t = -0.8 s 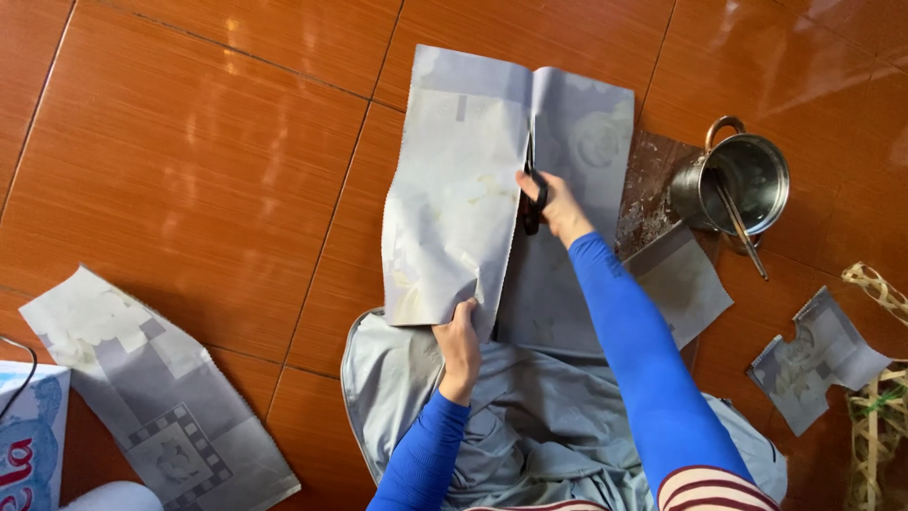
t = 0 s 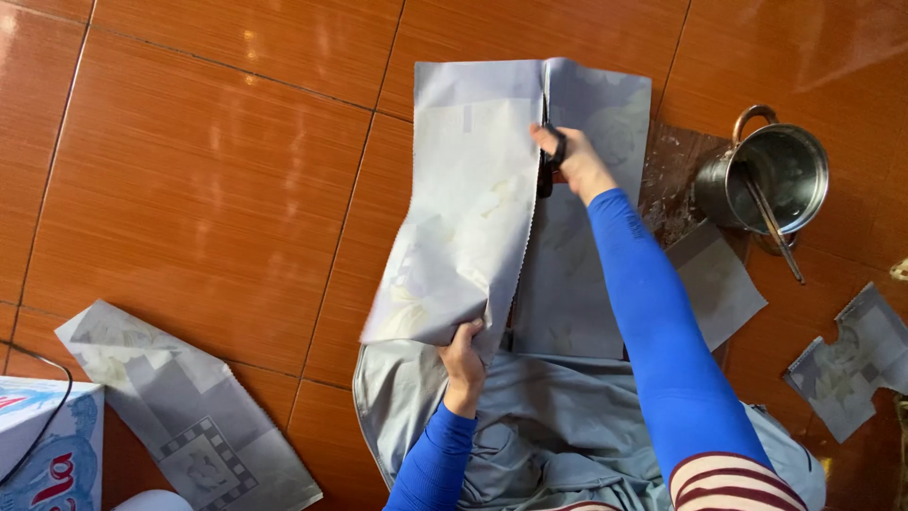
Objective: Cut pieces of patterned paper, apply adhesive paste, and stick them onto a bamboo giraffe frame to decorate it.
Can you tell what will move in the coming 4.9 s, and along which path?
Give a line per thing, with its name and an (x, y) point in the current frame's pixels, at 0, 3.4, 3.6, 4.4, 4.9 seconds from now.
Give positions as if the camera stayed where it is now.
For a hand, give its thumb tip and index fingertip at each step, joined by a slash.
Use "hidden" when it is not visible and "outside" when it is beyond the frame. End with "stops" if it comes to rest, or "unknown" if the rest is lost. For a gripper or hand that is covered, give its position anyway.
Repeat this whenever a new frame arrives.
wide patterned paper sheet with pale border: (461, 206) (143, 452) (191, 507) stops
long floral paper sheet: (589, 213) (589, 213) (589, 213) (301, 271) (129, 477)
small rectangular patterned paper: (714, 287) (714, 287) (714, 287) (714, 287) (662, 293)
left hand: (472, 323)/(471, 316) (284, 425)/(277, 421) (399, 334)/(382, 317) (186, 321)/(178, 311) (216, 436)/(194, 436)

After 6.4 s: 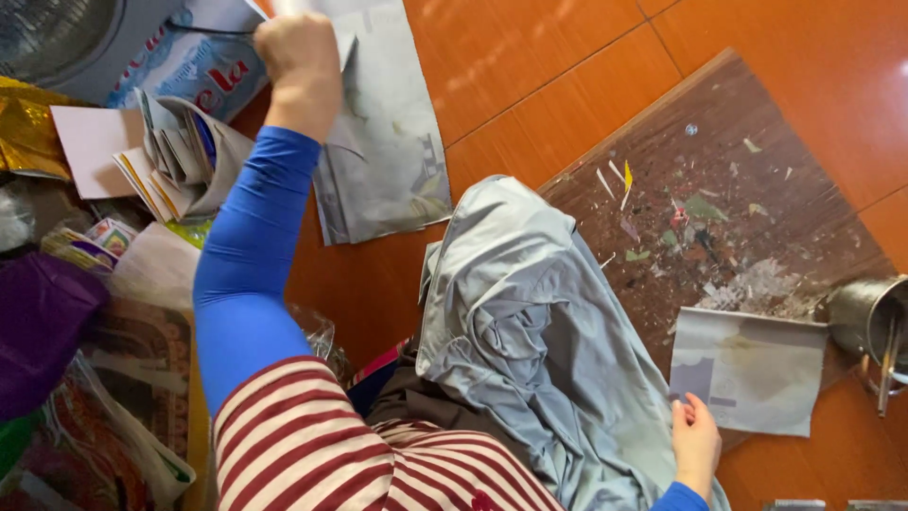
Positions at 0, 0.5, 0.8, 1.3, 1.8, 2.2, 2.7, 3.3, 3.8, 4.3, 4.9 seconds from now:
long floral paper sheet: (324, 85) (365, 161) (366, 170) (368, 157) (362, 111) (356, 100) (367, 47) (384, 94) (356, 115) stops
small rectangular patterned paper: (746, 372) (753, 366) (746, 364) (744, 366) (729, 395) (726, 398) (730, 398) (728, 404) (695, 413) stops
left hand: (317, 47)/(318, 51) (411, 178)/(389, 170) (351, 194)/(306, 184) (333, 172)/(321, 170) (338, 156)/(284, 151) (356, 178)/(318, 180) (355, 69)/(343, 32) (389, 166)/(357, 152) (602, 232)/(609, 218) (586, 281)/(596, 276) (585, 282)/(591, 276)
right hand: (679, 405)/(692, 397) (681, 397)/(693, 389) (676, 392)/(689, 384) (672, 393)/(685, 386) (660, 418)/(670, 412) (655, 415)/(665, 409) (654, 409)/(663, 404) (656, 411)/(666, 406) (625, 346)/(638, 345) (614, 359)/(628, 359) (613, 360)/(628, 360)

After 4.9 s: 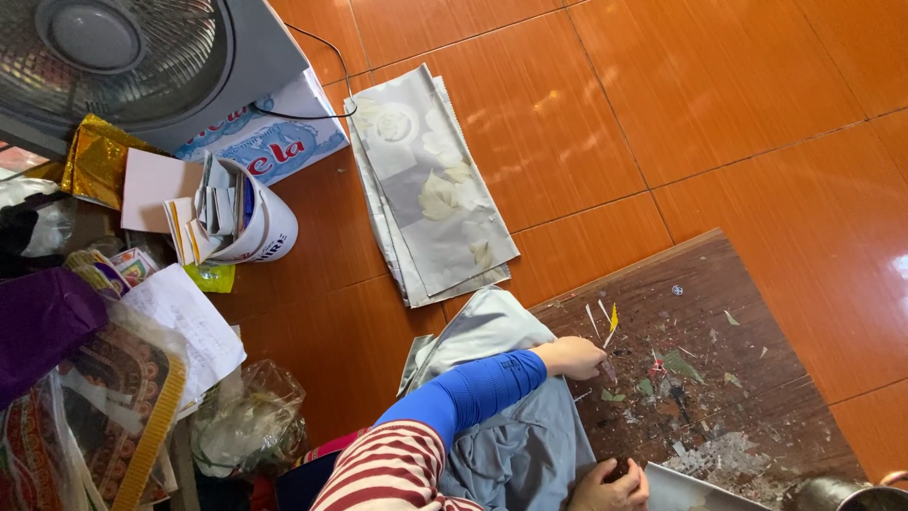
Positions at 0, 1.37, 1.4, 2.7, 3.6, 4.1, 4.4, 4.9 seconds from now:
small rectangular patterned paper: (692, 493) (692, 493) (692, 493) (692, 493) outside (638, 421) (705, 438) (705, 438)
left hand: (595, 375)/(600, 371) (582, 354)/(581, 349) (582, 353)/(581, 348) (601, 401)/(603, 390) (621, 426)/(627, 411) (550, 371)/(563, 340) outside outside
right hand: (612, 461)/(628, 464) (599, 447)/(626, 442) (596, 447)/(624, 441) outside/(636, 498) outside outside outside outside

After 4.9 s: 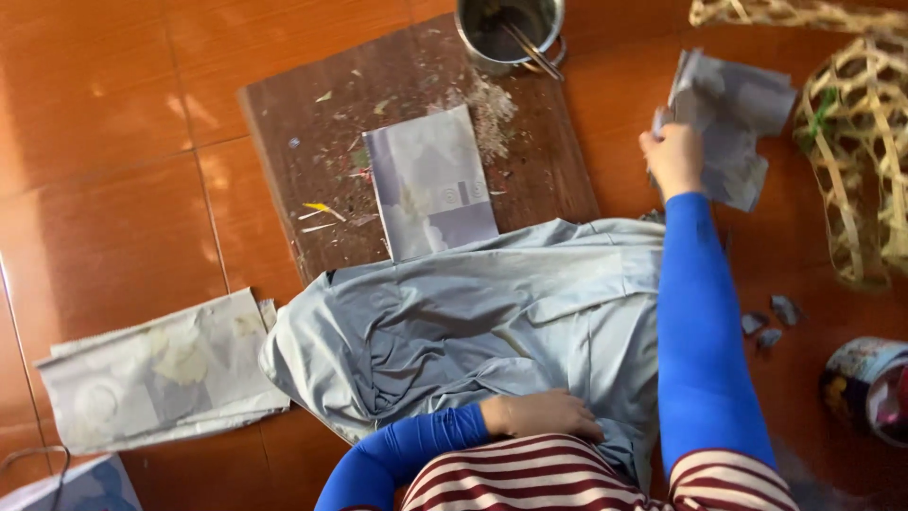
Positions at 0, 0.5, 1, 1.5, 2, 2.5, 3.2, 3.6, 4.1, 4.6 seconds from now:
notched patterned paper piece: (724, 128) (483, 203) (466, 205) (457, 196) (446, 195) (448, 202) (448, 191) (448, 183) (449, 187) (450, 196)
chopstick paste applicator: (529, 50) (529, 50) (565, 53) (591, 45) (552, 39) (533, 93) (458, 171) (498, 236) (499, 243) (489, 166)
left hand: (579, 448)/(600, 441) (456, 245)/(444, 214) (427, 230)/(421, 225) (413, 231)/(402, 215) (406, 228)/(394, 211) (402, 228)/(386, 209) (466, 257)/(463, 225) (462, 245)/(465, 220) (458, 245)/(465, 223) (456, 250)/(462, 228)
right hand: (638, 141)/(650, 148) (447, 210)/(439, 220) (598, 72)/(590, 72) (664, 41)/(672, 25) (593, 70)/(582, 60) (582, 123)/(578, 125) (515, 215)/(500, 187) (552, 285)/(538, 257) (564, 284)/(552, 257) (534, 211)/(525, 183)

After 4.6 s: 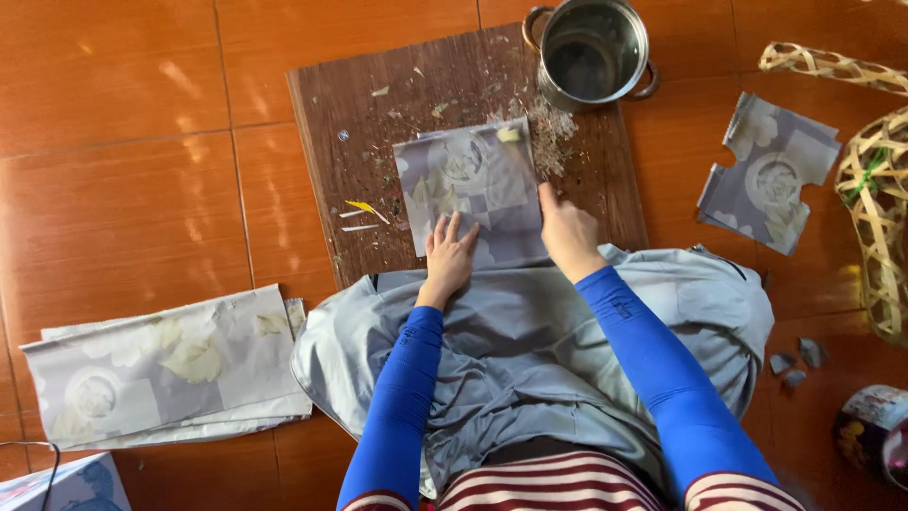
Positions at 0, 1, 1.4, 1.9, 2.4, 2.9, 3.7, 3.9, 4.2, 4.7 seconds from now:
notched patterned paper piece: (468, 192) (484, 197) (500, 192) (498, 180) (493, 171) (489, 187) (486, 174) (486, 167) (482, 175) (482, 175)
chopstick paste applicator: (529, 163) (585, 140) (530, 193) (445, 157) (470, 251) (495, 259) (467, 180) (446, 177) (468, 233) (450, 194)
left hand: (470, 246)/(478, 225) (442, 239)/(433, 238) (462, 217)/(459, 218) (456, 224)/(461, 223) (440, 212)/(448, 209) (437, 224)/(450, 226) (441, 220)/(449, 219) (438, 219)/(447, 218) stops
right hand: (556, 213)/(550, 185) (612, 165)/(592, 170) (574, 230)/(560, 216) (487, 199)/(477, 178) (517, 277)/(503, 280) (537, 275)/(528, 275) (515, 233)/(496, 201) (497, 228)/(475, 197) (530, 272)/(499, 249) (494, 246)/(480, 219)

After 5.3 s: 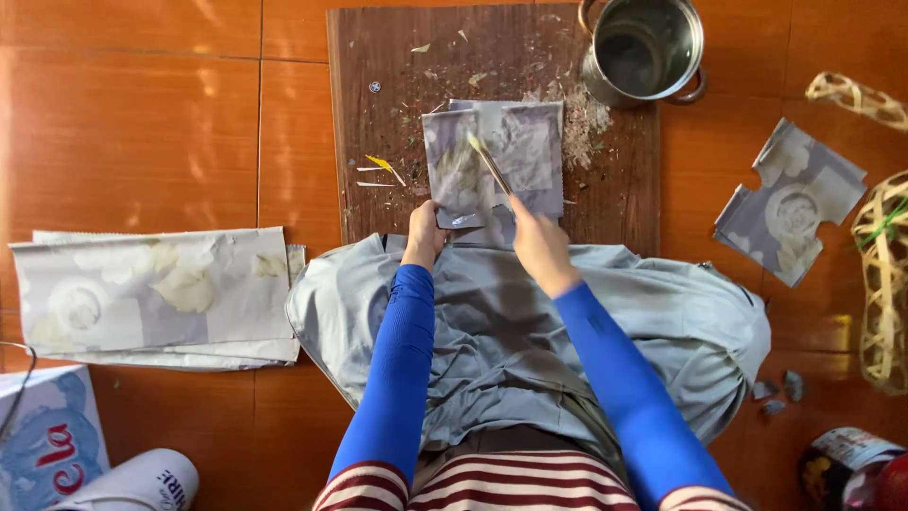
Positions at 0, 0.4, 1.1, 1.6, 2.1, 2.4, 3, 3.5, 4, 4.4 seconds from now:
notched patterned paper piece: (492, 160) (495, 156) (500, 163) (500, 156) (511, 164) (536, 175) (559, 177) (534, 173) stops
chopstick paste applicator: (492, 168) (528, 217) (583, 158) (596, 238) (623, 94) (663, 89) stops
woven bamboo giraffe frame: hidden hidden hidden hidden hidden hidden outside outside (709, 60) (327, 150)
left hand: (438, 200)/(448, 196) (437, 197)/(448, 193) (434, 201)/(444, 197) (432, 201)/(441, 196) (424, 198)/(434, 195) (414, 201)/(424, 200) (409, 209)/(423, 209) (400, 206)/(415, 208) (474, 181)/(454, 150) (406, 171)/(380, 151)
right hand: (519, 219)/(512, 195) (560, 254)/(558, 239) (600, 193)/(598, 182) (626, 274)/(621, 262) (599, 154)/(588, 154) (668, 126)/(648, 124) outside outside (817, 26)/(776, 15) (390, 198)/(340, 194)

